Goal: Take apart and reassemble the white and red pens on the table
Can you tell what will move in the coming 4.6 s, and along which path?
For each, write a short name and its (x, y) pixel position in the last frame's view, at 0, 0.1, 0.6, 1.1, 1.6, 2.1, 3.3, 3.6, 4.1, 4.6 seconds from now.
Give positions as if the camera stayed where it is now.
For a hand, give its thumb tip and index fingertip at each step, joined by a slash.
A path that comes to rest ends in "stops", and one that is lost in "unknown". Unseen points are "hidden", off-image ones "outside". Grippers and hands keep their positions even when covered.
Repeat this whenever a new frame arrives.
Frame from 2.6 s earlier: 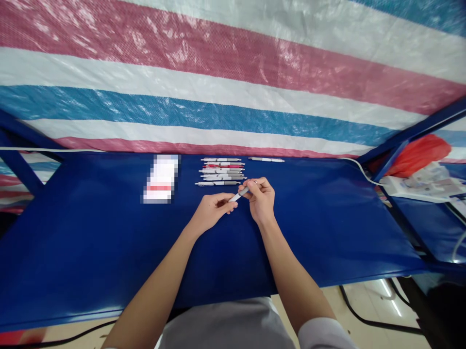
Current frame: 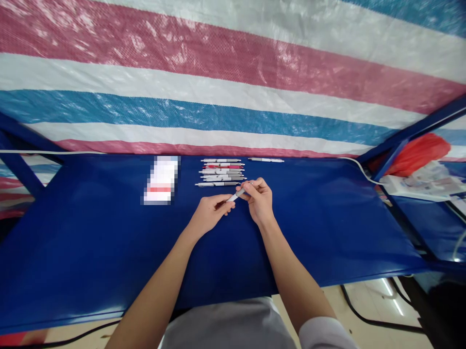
white pen with grey grip: (235, 196) (236, 195) (237, 200) (237, 195) (225, 181) (223, 187) (255, 187) (252, 183) stops
left hand: (234, 204)/(237, 203) (234, 203)/(236, 198) (236, 207)/(240, 213) (236, 203)/(239, 197) (229, 185)/(231, 181) (225, 184)/(225, 186) (232, 213)/(233, 197) (234, 214)/(235, 197) unknown
right hand: (246, 184)/(251, 188) (246, 182)/(251, 186) (245, 187)/(247, 186) (246, 184)/(248, 182) (254, 181)/(250, 178) (236, 196)/(238, 187) (284, 182)/(277, 189) (284, 177)/(277, 185) stops

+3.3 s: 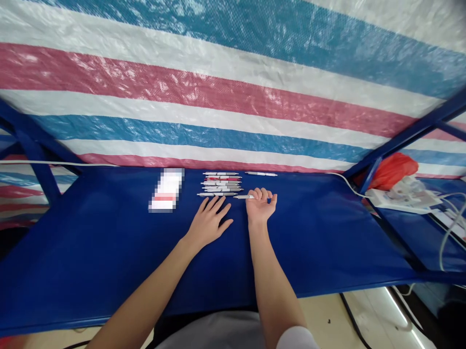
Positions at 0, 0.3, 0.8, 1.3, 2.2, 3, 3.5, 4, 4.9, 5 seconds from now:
white pen with grey grip: (251, 197) (248, 193) (249, 192) (250, 193) (250, 194) (242, 199) (245, 200) (247, 201) (258, 178) (257, 177)
right hand: (276, 192)/(270, 198) (276, 187)/(270, 194) (274, 189)/(270, 194) (274, 189)/(270, 195) (275, 189)/(271, 196) (275, 190)/(264, 195) (268, 191)/(261, 192) (238, 213)/(227, 205) (256, 181)/(250, 178) (257, 180)/(250, 177)

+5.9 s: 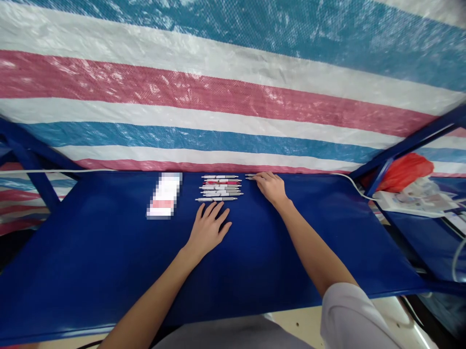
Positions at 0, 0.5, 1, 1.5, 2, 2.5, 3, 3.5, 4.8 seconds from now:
white pen barrel: (209, 199) (209, 199) (209, 199) (212, 199) (219, 202) (221, 210) (223, 206) stops
left hand: (229, 222)/(230, 211) (227, 223)/(228, 211) (220, 229)/(221, 214) (219, 210)/(222, 201) (221, 206)/(223, 203) (224, 210)/(228, 207) (227, 206)/(231, 203) stops
right hand: (258, 180)/(252, 178) (254, 186)/(248, 181) (229, 224)/(226, 214) (232, 223)/(228, 214) (233, 221)/(229, 213) (236, 203)/(238, 196) (238, 191)/(239, 190) (240, 188)/(242, 190) (241, 188)/(242, 187)

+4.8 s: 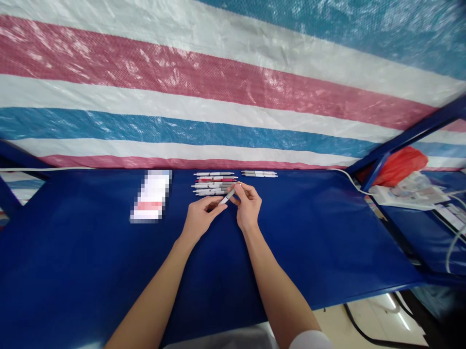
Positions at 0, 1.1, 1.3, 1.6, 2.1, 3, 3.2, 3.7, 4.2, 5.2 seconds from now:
left hand: (226, 205)/(225, 198) (223, 205)/(228, 201) (224, 204)/(225, 196) (224, 205)/(223, 198) (225, 207)/(226, 200) (225, 207)/(226, 206) (224, 206)/(227, 206) (224, 207)/(227, 213) (225, 208)/(227, 213) (222, 207)/(225, 202)

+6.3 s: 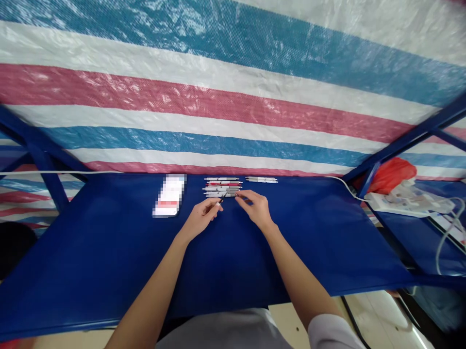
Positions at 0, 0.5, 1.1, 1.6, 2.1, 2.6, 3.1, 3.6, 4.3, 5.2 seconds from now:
white pen barrel: (215, 206) (209, 209) (212, 206) (213, 208) (220, 209) (224, 208) (221, 210) (218, 207) (218, 204) (222, 209)
thin black ink refill: (222, 198) (215, 202) (220, 196) (223, 197) (230, 200) (234, 201) stops
left hand: (221, 206)/(223, 203) (215, 208)/(218, 202) (218, 205)/(220, 198) (218, 207)/(220, 200) (226, 209)/(228, 202) (228, 208)/(228, 206) (226, 212)/(230, 211) (222, 200)/(220, 197) (223, 203)/(219, 198) (227, 210)/(223, 211)
right hand: (238, 199)/(235, 193) (233, 206)/(227, 206) (237, 201)/(229, 201) (235, 200)/(232, 194) (236, 197)/(234, 192) (236, 198)/(237, 198) (246, 191)/(245, 187) (245, 193)/(243, 187) (244, 192)/(240, 188) (240, 194)/(238, 191)

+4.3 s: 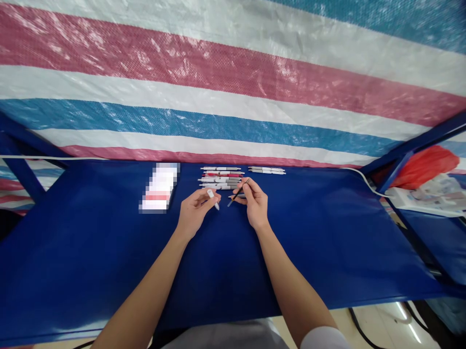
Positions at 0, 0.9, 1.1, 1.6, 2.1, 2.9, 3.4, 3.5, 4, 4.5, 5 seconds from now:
white pen barrel: (213, 199) (217, 205) (213, 200) (211, 198) (209, 200) (211, 199) (210, 201) (212, 202) (214, 209) (216, 208) (214, 203)
thin black ink refill: (236, 195) (233, 196) (234, 197) (235, 197) (234, 196) (233, 200) (234, 199) (233, 198) (231, 186) (230, 185) (223, 192)
left hand: (219, 198)/(215, 191) (223, 206)/(218, 207) (217, 200)/(209, 201) (213, 194)/(206, 196) (213, 196)/(207, 196) (214, 198)/(211, 193) (215, 197)/(214, 189) (216, 199)/(216, 190) (221, 206)/(225, 198) stops
right hand: (246, 185)/(241, 180) (240, 187)/(238, 183) (244, 186)/(241, 180) (244, 185)/(241, 180) (239, 196)/(232, 195) (241, 190)/(237, 183) (242, 189)/(240, 182) (240, 190)/(237, 182) (246, 171)/(245, 162) (238, 174)/(238, 167) (223, 185)/(224, 181)

